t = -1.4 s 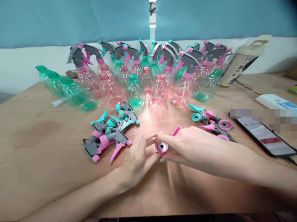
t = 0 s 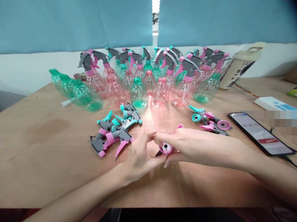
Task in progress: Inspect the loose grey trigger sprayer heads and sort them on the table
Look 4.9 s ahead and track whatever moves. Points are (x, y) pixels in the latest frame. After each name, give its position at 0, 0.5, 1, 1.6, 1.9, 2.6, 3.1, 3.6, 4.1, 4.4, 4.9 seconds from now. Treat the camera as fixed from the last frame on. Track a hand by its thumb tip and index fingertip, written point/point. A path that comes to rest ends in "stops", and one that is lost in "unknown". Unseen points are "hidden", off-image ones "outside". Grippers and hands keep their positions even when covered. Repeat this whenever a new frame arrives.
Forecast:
grey sprayer head with pink trigger: (166, 147) (166, 151) (167, 149) (157, 136) (158, 137) (161, 143) (159, 136) (160, 139) stops
small white ring gasket: (166, 147) (168, 150) (165, 146) (161, 141) (159, 138) (161, 133) (163, 129) (161, 136) stops
left hand: (167, 154)/(162, 135) (167, 155)/(166, 146) (167, 155)/(166, 153) (158, 138)/(159, 134) (156, 140)/(159, 136) (163, 146)/(163, 145) (164, 142)/(162, 132) (165, 143)/(162, 137) (165, 143)/(159, 144) (164, 144)/(163, 135) (164, 145)/(164, 136)
right hand: (168, 161)/(159, 150) (171, 150)/(164, 158) (164, 167)/(158, 157) (156, 137)/(157, 139) (167, 139)/(160, 139) (169, 140)/(167, 144) (170, 129)/(173, 129) (161, 136)/(163, 133) (157, 139)/(158, 139) (164, 131)/(162, 129) (170, 137)/(163, 133)

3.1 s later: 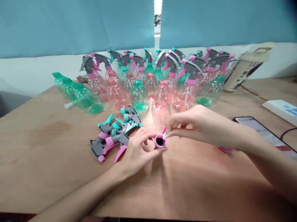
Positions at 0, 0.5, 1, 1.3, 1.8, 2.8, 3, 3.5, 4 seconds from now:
grey sprayer head with pink trigger: (160, 141) (161, 145) stops
small white ring gasket: (164, 136) (162, 143) (163, 147) (163, 144) (163, 144) (162, 147) (161, 146) (162, 144) hidden
left hand: (165, 148)/(163, 138) (166, 150)/(163, 143) (166, 150)/(159, 150) (165, 150)/(165, 140) (165, 151)/(165, 142) (164, 151)/(164, 146) (164, 151)/(164, 146) (165, 150)/(167, 144) (163, 149)/(162, 151)
right hand: (171, 137)/(175, 137) (162, 143)/(164, 140) (158, 146)/(159, 146) (165, 138)/(163, 136) (171, 143)/(164, 139) (167, 145)/(169, 148) (170, 143)/(171, 148) (169, 142)/(171, 145) (164, 144)/(163, 148)

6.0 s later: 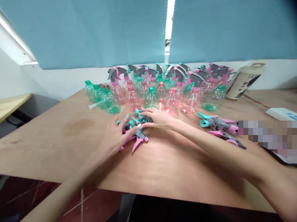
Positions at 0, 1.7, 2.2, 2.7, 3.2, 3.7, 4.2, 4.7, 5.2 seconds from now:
grey sprayer head with teal trigger: (145, 119) (192, 144) (196, 150) (187, 141) (182, 136) (181, 135) (182, 137) (181, 135) (184, 136)
small white ring gasket: hidden hidden (193, 150) (184, 141) (181, 138) (180, 137) (181, 139) (180, 137) (183, 138)
left hand: (134, 128)/(129, 116) (184, 161)/(193, 159) (198, 156)/(202, 144) (190, 147)/(189, 134) (178, 138)/(184, 131) (180, 139)/(184, 129) (177, 139)/(184, 132) (182, 141)/(184, 130) (181, 140)/(189, 128)
right hand: (141, 127)/(139, 115) (190, 149)/(191, 147) (193, 159)/(184, 158) (199, 134)/(201, 134) (189, 144)/(184, 136) (183, 149)/(181, 138) (184, 147)/(182, 138) (182, 148)/(181, 136) (185, 149)/(180, 138)

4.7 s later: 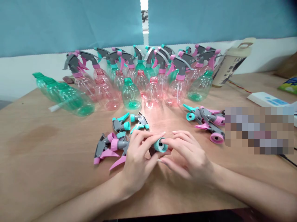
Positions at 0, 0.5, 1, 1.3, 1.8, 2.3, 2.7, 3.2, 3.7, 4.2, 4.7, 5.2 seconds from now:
grey sprayer head with teal trigger: (160, 147) (162, 149) (162, 148) (163, 150) (165, 151) (164, 152) (163, 153) (165, 154) (163, 152) (160, 150) (160, 150) (162, 152)
small white ring gasket: (161, 145) (164, 146) (163, 144) (164, 147) (166, 148) (166, 148) (167, 150) (169, 152) (176, 151) (170, 150) (169, 148) (175, 138)
left hand: (164, 148)/(165, 136) (162, 147)/(171, 133) (161, 147)/(168, 133) (165, 149)/(173, 134) (167, 152)/(172, 136) (166, 151)/(171, 141) (168, 153)/(174, 141) (172, 157)/(174, 149) (172, 153)/(173, 141) (168, 150)/(169, 139) (165, 147)/(167, 138) (166, 151)/(170, 141)
right hand: (164, 158)/(162, 144) (166, 161)/(161, 148) (167, 154)/(165, 144) (167, 154)/(164, 145) (168, 155)/(167, 148) (170, 152)/(164, 147) (173, 150)/(169, 154) (174, 152)/(171, 152) (182, 152)/(180, 152) (176, 158)/(175, 154) (171, 156)/(175, 153) (176, 138)/(176, 149)

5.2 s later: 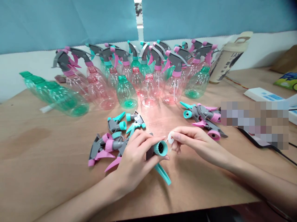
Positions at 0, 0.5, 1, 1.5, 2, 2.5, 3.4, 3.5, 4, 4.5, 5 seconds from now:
grey sprayer head with teal trigger: (158, 152) (159, 155) (158, 155) (160, 155) (162, 158) (162, 158) (165, 165) (165, 165) (163, 158) (165, 159) (168, 167)
small white ring gasket: (171, 138) (165, 151) (164, 152) (165, 152) (166, 154) (166, 153) (167, 153) (167, 153) (167, 153) (169, 157) (171, 163)
left hand: (162, 151)/(166, 141) (167, 156)/(169, 143) (169, 158)/(167, 146) (168, 157)/(167, 143) (169, 159)/(169, 145) (168, 159)/(168, 144) (175, 173)/(174, 162) (174, 173)/(173, 163) (174, 165)/(173, 152) (172, 166)/(171, 152) (180, 176)/(177, 152)
right hand: (172, 138)/(172, 149) (168, 156)/(174, 150) (175, 152)/(171, 148) (174, 155)/(169, 146) (171, 158)/(169, 149) (174, 157)/(170, 147) (176, 158)/(170, 164) (175, 158)/(169, 161) (172, 156)/(171, 155) (175, 158)/(170, 156) (178, 156)/(182, 154)

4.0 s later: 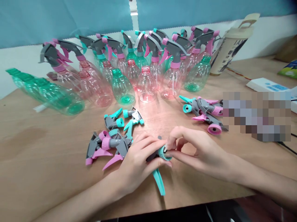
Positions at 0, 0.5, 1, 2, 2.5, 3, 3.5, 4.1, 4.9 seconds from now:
grey sprayer head with teal trigger: (161, 156) (162, 157) (166, 166) (243, 213) outside (251, 161) (208, 105) (198, 116) (198, 116)
grey sprayer head with pink trigger: (118, 146) (118, 146) (118, 146) (118, 146) (118, 146) (118, 146) (118, 146) (120, 148) (147, 165)
small white ring gasket: (166, 150) (167, 155) (169, 160) (212, 183) hidden hidden hidden hidden hidden
left hand: (173, 162)/(171, 148) (171, 162)/(169, 148) (179, 174)/(176, 148) (223, 209)/(223, 171) (220, 194)/(228, 181) (207, 146)/(213, 135) (140, 119)/(143, 116) (109, 156)/(109, 142) (151, 169)/(150, 155)
right hand: (170, 153)/(170, 152) (174, 155)/(169, 153) (177, 153)/(181, 152) (217, 177)/(209, 174) (228, 183)/(221, 180) (220, 141)/(210, 142) (199, 97)/(201, 97) (146, 143)/(148, 133) (146, 186)/(134, 157)

